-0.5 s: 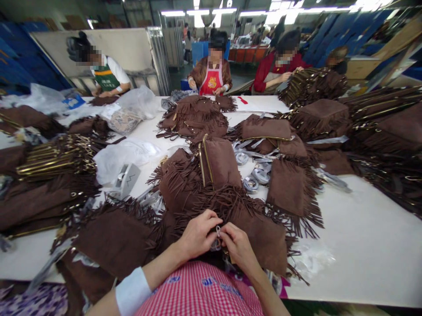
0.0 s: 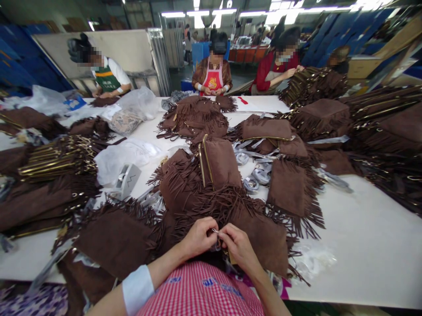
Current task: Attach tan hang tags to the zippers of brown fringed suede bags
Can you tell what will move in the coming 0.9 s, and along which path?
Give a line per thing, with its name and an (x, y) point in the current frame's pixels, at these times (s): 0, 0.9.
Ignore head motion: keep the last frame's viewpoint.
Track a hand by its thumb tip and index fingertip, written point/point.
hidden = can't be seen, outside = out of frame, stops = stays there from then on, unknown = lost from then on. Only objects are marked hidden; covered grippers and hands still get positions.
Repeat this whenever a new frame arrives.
right hand: (220, 232)/(221, 243) (224, 248)/(225, 246)

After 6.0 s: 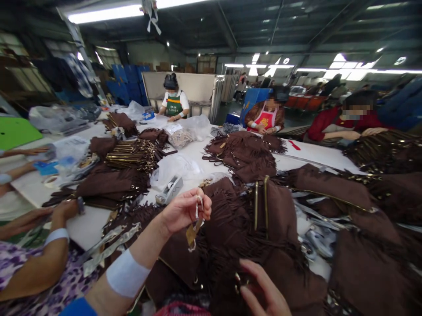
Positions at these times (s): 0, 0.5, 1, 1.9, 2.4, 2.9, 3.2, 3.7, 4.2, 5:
tan hang tag: (191, 237) (228, 310) outside (236, 314) outside outside outside hidden hidden outside
tan hang tag: (196, 228) (220, 244) hidden hidden (204, 242) (193, 222) (188, 212) stops
brown fringed suede bag: (280, 276) (280, 276) (280, 276) (280, 276) (280, 276) (280, 276) (286, 285) (289, 276) (315, 309) (253, 256)
left hand: (200, 199)/(200, 203) (209, 210)/(207, 209) (238, 270)/(241, 246) (233, 276)/(230, 281) (204, 224)/(201, 233) unknown
right hand: (237, 286)/(236, 257) (226, 274)/(225, 279) (254, 280)/(252, 293) (246, 276)/(240, 279) (267, 298)/(264, 297) outside/(269, 312) (271, 311)/(265, 305) outside outside outside

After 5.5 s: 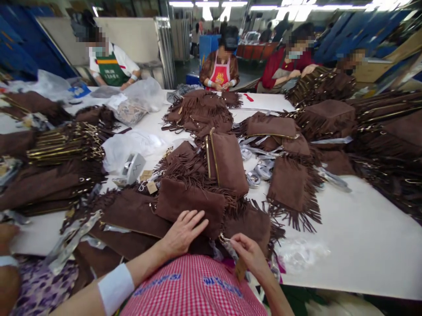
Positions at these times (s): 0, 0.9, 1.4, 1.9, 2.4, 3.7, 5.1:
left hand: (191, 232)/(205, 220) (224, 240)/(224, 245) (226, 235)/(220, 242) (214, 223)/(219, 229) (221, 243)/(224, 241) (218, 241)/(218, 246) (222, 228)/(219, 235)
right hand: (231, 241)/(232, 248) (238, 249)/(237, 256) (227, 239)/(224, 241) (223, 242)/(222, 246) (227, 245)/(228, 254) (219, 241)/(222, 248) (224, 222)/(223, 231)

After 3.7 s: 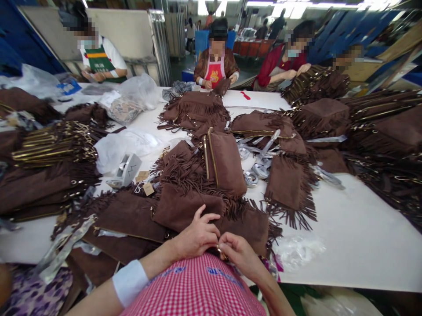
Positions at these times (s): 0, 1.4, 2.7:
left hand: (218, 244)/(218, 249) (222, 231)/(219, 238) (222, 234)/(221, 234)
right hand: (218, 244)/(221, 252) (223, 225)/(222, 234) (230, 231)/(229, 235)

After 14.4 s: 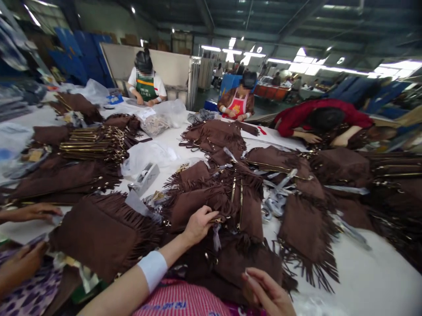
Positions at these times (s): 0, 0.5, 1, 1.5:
brown fringed suede bag: (194, 206) (200, 219) (201, 222) (209, 223)
left hand: (211, 222)/(220, 214) (221, 237)/(230, 230) (216, 243)/(224, 228) (171, 239)/(178, 228)
right hand: (249, 280)/(245, 273) (238, 257)/(234, 259) (234, 242)/(228, 251) (243, 243)/(239, 248)

